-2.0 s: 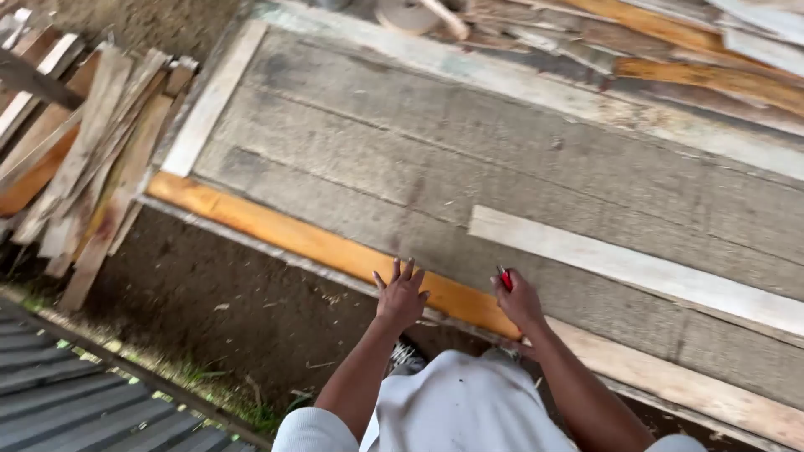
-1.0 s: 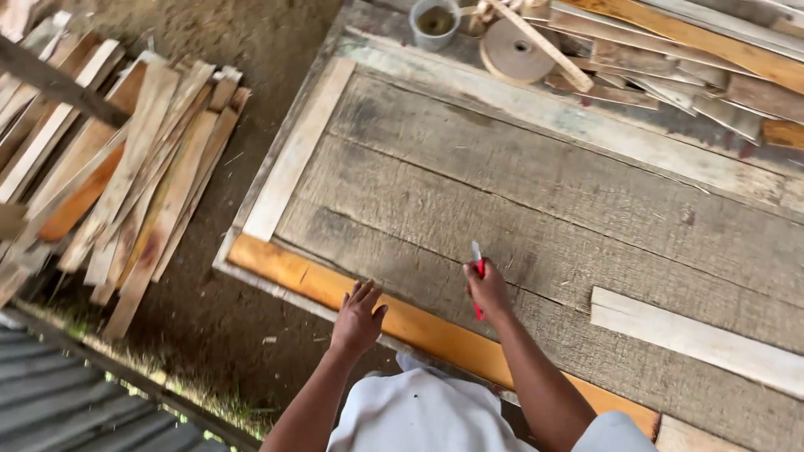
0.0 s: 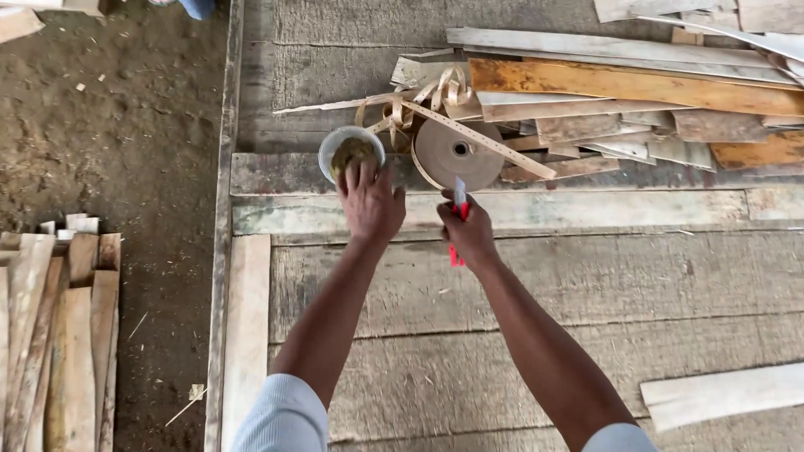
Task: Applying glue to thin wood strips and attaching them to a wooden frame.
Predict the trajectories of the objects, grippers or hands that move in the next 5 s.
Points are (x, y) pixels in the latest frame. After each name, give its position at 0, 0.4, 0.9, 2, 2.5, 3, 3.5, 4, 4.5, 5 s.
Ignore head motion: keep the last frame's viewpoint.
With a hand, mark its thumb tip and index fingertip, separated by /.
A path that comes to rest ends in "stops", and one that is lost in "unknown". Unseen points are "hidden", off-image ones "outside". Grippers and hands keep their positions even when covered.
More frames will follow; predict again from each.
red utility knife: (459, 223) (419, 201) (580, 357) (464, 250) (460, 248) (486, 343) outside outside outside (496, 444)
plastic cup with brown sponge: (350, 156) (372, 171) (547, 315) (575, 357) stops
brown perforated paper tape: (412, 105) (412, 105) (412, 105) (412, 105) (403, 117) (454, 260) (502, 335) (495, 352) (457, 390) (455, 366)
left hand: (396, 188)/(391, 165) (394, 198)/(391, 197) (553, 351)/(553, 349) (403, 178)/(393, 159) (404, 168)/(408, 168) (469, 367)/(476, 368) outside/(477, 445) outside outside outside
right hand: (441, 208)/(443, 197) (399, 175)/(405, 184) (568, 334)/(576, 326) (442, 240)/(450, 222) (436, 228)/(443, 214) (461, 322)/(462, 321) (504, 432)/(508, 426) outside outside (470, 414)/(471, 419)

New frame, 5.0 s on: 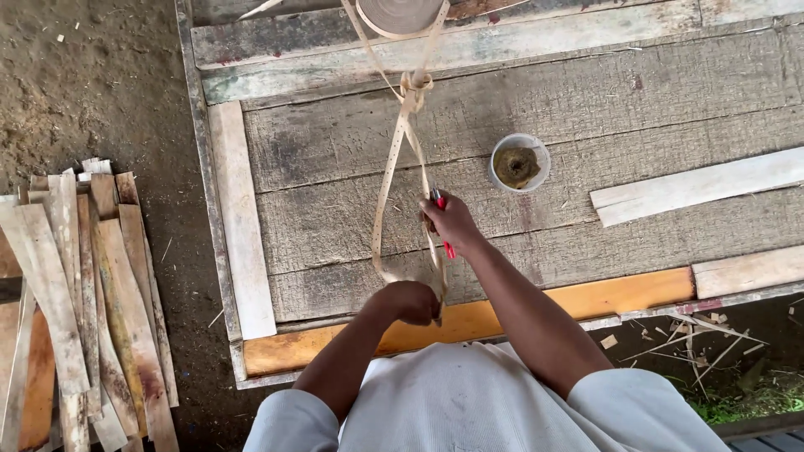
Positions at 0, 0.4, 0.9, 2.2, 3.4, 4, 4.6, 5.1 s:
red utility knife: (443, 223) (445, 289) (481, 254) (467, 213) (442, 253) (517, 244) (552, 262) (562, 295)
brown perforated paper tape: (408, 176) (428, 190) (437, 228) (400, 271) (418, 224) (465, 219) (453, 221) (460, 239)
left hand: (425, 321)/(437, 322) (409, 204)/(412, 201) (428, 270)/(437, 256) (393, 301)/(395, 305) (425, 261)/(432, 230) (325, 223)/(306, 190) (258, 213)/(233, 184) (320, 204)/(304, 161)
right hand: (418, 201)/(422, 208) (430, 302)/(433, 293) (470, 227)/(468, 214) (446, 221)/(450, 221) (419, 248)/(422, 237) (510, 217)/(514, 217) (560, 239)/(570, 236) (555, 275)/(586, 263)

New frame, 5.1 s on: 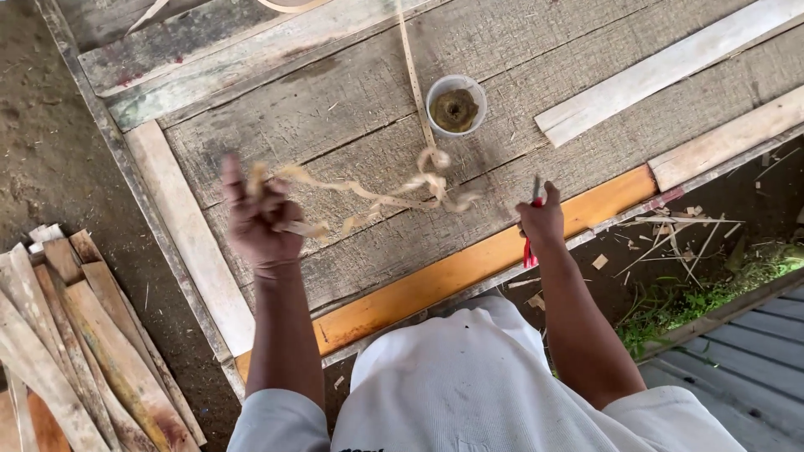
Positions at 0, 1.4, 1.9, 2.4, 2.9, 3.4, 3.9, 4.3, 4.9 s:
red utility knife: (533, 223) (566, 203) (498, 212) (528, 174) (534, 167) (563, 184) (567, 181) (564, 173) (580, 171)
brown perforated paper tape: (408, 191) (501, 157) (463, 179) (433, 196) (443, 202) (446, 202) (449, 194) (451, 195) (461, 185)
left hand: (255, 194)/(224, 153) (347, 157)/(294, 135) (451, 156)/(422, 92) (491, 186)/(494, 168) (523, 186)/(541, 175) (532, 197)/(546, 194) (539, 157)/(511, 133) (547, 147)/(543, 143) (574, 145)/(573, 140)
right hand: (520, 206)/(547, 187) (554, 186)/(557, 193) (485, 222)/(491, 211) (529, 187)/(534, 162) (531, 158)/(529, 158) (526, 133)/(524, 137) (545, 122)/(542, 133) (572, 135)/(568, 145) (622, 172)/(617, 172)

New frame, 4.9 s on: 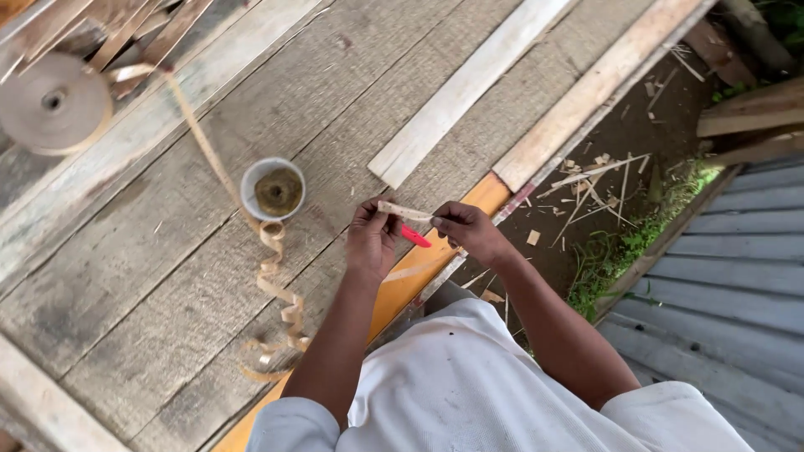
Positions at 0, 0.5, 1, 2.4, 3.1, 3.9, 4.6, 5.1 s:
plastic cup with brown sponge: (273, 190) (273, 190) (273, 190) (359, 107) (430, 66) (436, 62) stops
brown perforated paper tape: (279, 291) (316, 277) (355, 251) (315, 203) (315, 207) (342, 218) (423, 109) (433, 128)
left hand: (387, 205)/(384, 199) (457, 169)/(441, 155) (452, 151)/(435, 143) (377, 128)/(368, 125) (438, 92)/(436, 96) (421, 185)/(417, 181) (568, 49)/(571, 31) (444, 72)/(418, 100)
right hand: (435, 220)/(433, 220) (485, 180)/(484, 181) (518, 147)/(515, 152) (532, 143)/(527, 137) (531, 137)/(524, 129) (659, 5)/outside outside (537, 32)/(534, 28)

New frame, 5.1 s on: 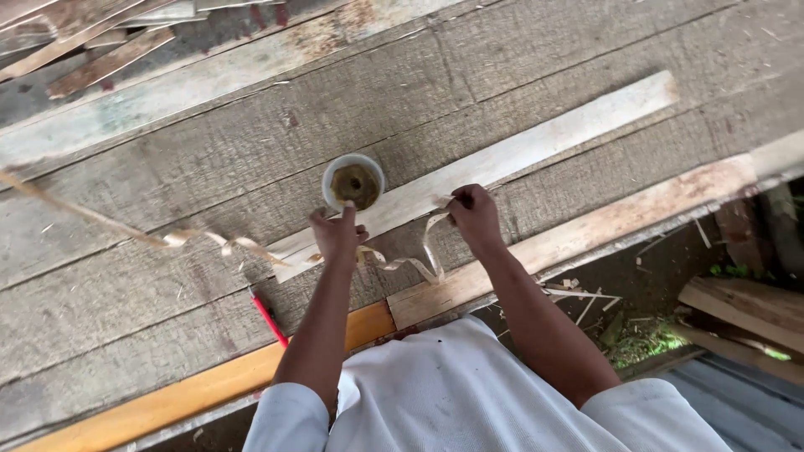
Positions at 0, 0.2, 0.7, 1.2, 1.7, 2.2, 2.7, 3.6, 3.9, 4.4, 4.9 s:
plastic cup with brown sponge: (353, 183) (355, 183) (425, 203) (532, 210) (624, 185) (694, 156) (777, 119) outside outside outside outside
brown perforated paper tape: (301, 259) (299, 257) (318, 261) (369, 261) (450, 257) (536, 233) (662, 197) (775, 153) outside (802, 115) outside
left hand: (348, 202)/(322, 211) (350, 208)/(325, 196) (407, 231)/(387, 203) (524, 228)/(499, 200) (620, 207)/(593, 179) (693, 171)/(662, 145) (779, 130)/(747, 111) outside outside outside outside
right hand: (449, 204)/(453, 196) (455, 208)/(460, 207) (462, 228)/(467, 238) (550, 211)/(551, 222) (667, 188)/(659, 202) (746, 171)/(728, 189) outside outside outside outside outside

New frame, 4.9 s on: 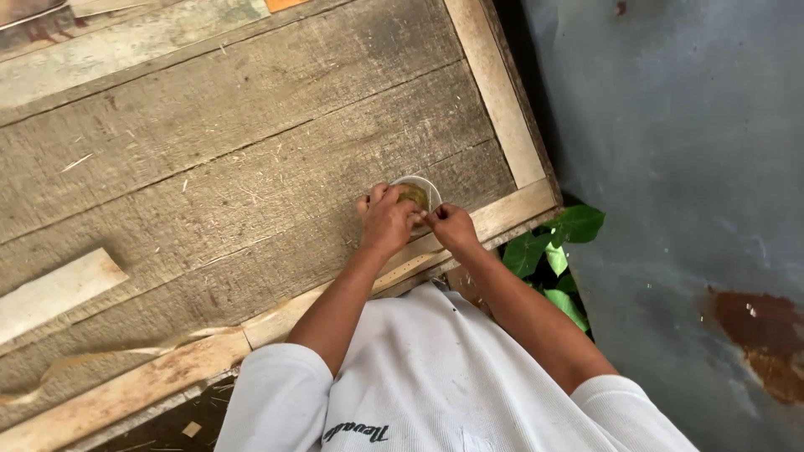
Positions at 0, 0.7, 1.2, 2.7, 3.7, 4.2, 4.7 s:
brown perforated paper tape: (220, 331) (259, 317) (263, 318) (285, 304) (496, 226) stops
left hand: (420, 218)/(416, 212) (415, 215)/(409, 216) (404, 213)/(393, 199) (422, 213)/(369, 186) (517, 180)/(538, 168) stops
right hand: (425, 214)/(432, 224) (434, 221)/(438, 221) (429, 220)/(436, 220) (479, 222)/(481, 213) (542, 189)/(535, 199) stops

